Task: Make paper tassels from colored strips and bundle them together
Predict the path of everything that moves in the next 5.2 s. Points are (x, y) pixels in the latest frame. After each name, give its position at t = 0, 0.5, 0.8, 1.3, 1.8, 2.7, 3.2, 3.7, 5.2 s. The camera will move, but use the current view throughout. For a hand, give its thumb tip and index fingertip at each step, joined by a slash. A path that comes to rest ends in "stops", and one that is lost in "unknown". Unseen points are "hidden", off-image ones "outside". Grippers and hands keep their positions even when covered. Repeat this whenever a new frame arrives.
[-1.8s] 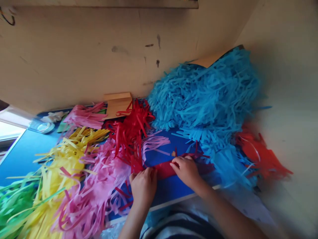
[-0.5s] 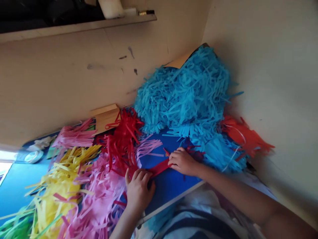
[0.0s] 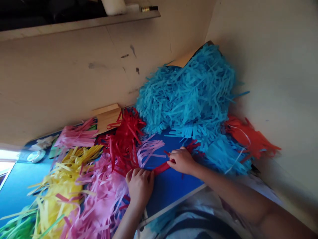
red fringed paper tassel: (161, 169) (161, 168) (160, 167) (161, 167) (160, 166) (158, 165) (159, 168) (159, 167) (157, 196)
left hand: (152, 170)/(152, 176) (152, 173)/(155, 172) (157, 173)/(158, 172) (150, 174)/(152, 175) (149, 170)/(148, 172) (155, 168)/(155, 168) (149, 174)/(152, 175) (149, 169)/(149, 173) (152, 192)/(156, 189)
right hand: (168, 161)/(172, 163) (168, 162)/(168, 160) (166, 164)/(169, 166) (170, 161)/(171, 163) (171, 157)/(173, 158) (160, 164)/(162, 162) (167, 162)/(169, 162) (166, 160)/(169, 160) (156, 187)/(159, 187)

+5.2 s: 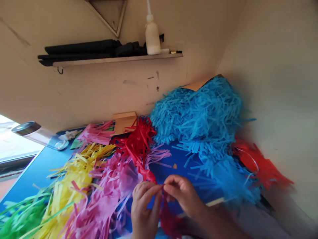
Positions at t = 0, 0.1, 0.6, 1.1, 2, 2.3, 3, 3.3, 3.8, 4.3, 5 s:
red fringed paper tassel: (163, 196) (161, 196) (141, 195) (148, 191) (160, 182) (162, 184) (166, 187) (156, 196) (165, 186) (162, 191) (169, 191)
left hand: (159, 191)/(163, 189) (158, 192)/(162, 189) (137, 198)/(140, 196) (158, 217)/(161, 215) (157, 182)/(159, 183) (159, 183)/(161, 184) (161, 187)/(162, 185) (136, 167)/(144, 165) (179, 203)/(178, 190) (174, 202)/(179, 205) (177, 199)/(181, 202)
right hand: (163, 186)/(165, 189) (162, 185)/(163, 184) (143, 177)/(143, 178) (152, 145)/(152, 145) (163, 182)/(164, 181) (164, 180)/(165, 180) (166, 186)/(169, 187) (173, 193)/(177, 195) (177, 197)/(178, 203) (180, 196)/(181, 201) (183, 198)/(183, 200)

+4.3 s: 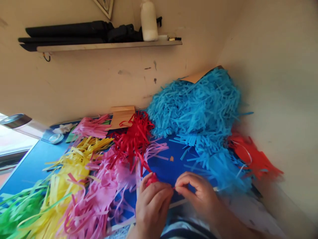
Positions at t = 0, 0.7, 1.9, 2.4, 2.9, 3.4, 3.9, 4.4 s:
red fringed paper tassel: (158, 182) (165, 182) (181, 182) (181, 189) (181, 197) (175, 202) (166, 200) outside
white string: (250, 159) (250, 159) (250, 159) (245, 162) (207, 185) (179, 188) (225, 171) (220, 163)
left hand: (169, 192)/(174, 195) (172, 189)/(176, 192) (182, 188)/(179, 191) unknown
right hand: (175, 186)/(176, 191) (178, 188)/(178, 190) (183, 185)/(179, 185) (242, 135)/(239, 137) (187, 182)/(190, 190) (177, 190)/(173, 178) (303, 119)/(272, 136) (238, 128)/(242, 118)

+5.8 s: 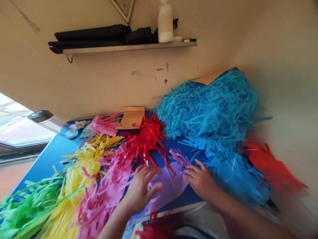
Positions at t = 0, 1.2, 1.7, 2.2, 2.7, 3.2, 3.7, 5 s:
lilac fringed paper tassel: (166, 185) (171, 177) (168, 175) (171, 173) (170, 173) (170, 171) (168, 170) (169, 168)
left hand: (161, 181)/(163, 169) (160, 185)/(169, 178) (168, 193)/(173, 182) (162, 171)/(161, 175) (162, 169)/(160, 171) (166, 179)/(168, 176) (163, 174)/(167, 174) (162, 167)/(161, 168)
right hand: (186, 177)/(182, 178) (188, 184)/(181, 179) (184, 181)/(181, 183) (180, 165)/(182, 170) (182, 165)/(183, 168) (183, 177)/(175, 171) (179, 176)/(178, 170) (182, 162)/(186, 161)

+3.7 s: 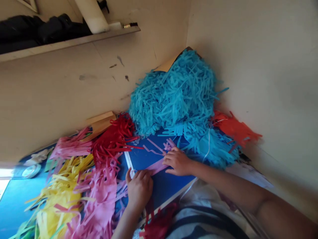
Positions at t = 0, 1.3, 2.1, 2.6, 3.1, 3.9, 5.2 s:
left hand: (149, 176)/(153, 174) (147, 169)/(147, 170) (148, 171)/(152, 171) (146, 171)/(147, 173) (148, 170)/(147, 173) (150, 169)/(154, 171) (152, 171)/(157, 167)
right hand: (166, 171)/(164, 165) (166, 155)/(169, 154) (160, 163)/(161, 164) (166, 158)/(167, 158) (167, 156)/(168, 156) (156, 164)/(157, 164) (159, 163)/(160, 164)

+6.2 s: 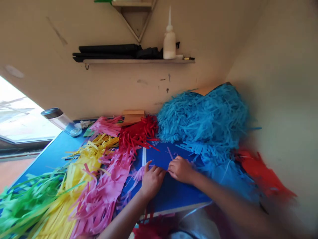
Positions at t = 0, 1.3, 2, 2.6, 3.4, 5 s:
lilac fringed paper tassel: (167, 171) (141, 213) (162, 196) (164, 201) (165, 201) (178, 192)
white string: (226, 169) (226, 169) (226, 169) (226, 169) (226, 169) (220, 160)
left hand: (164, 173)/(167, 174) (135, 182)/(135, 186) (163, 178)/(163, 182) (165, 185)/(168, 187) (167, 186)/(167, 186) (181, 183)/(179, 187)
right hand: (169, 171)/(170, 174) (153, 161)/(150, 162) (166, 176)/(167, 174) (168, 182)/(167, 180) (170, 181)/(170, 184) (200, 167)/(200, 173)

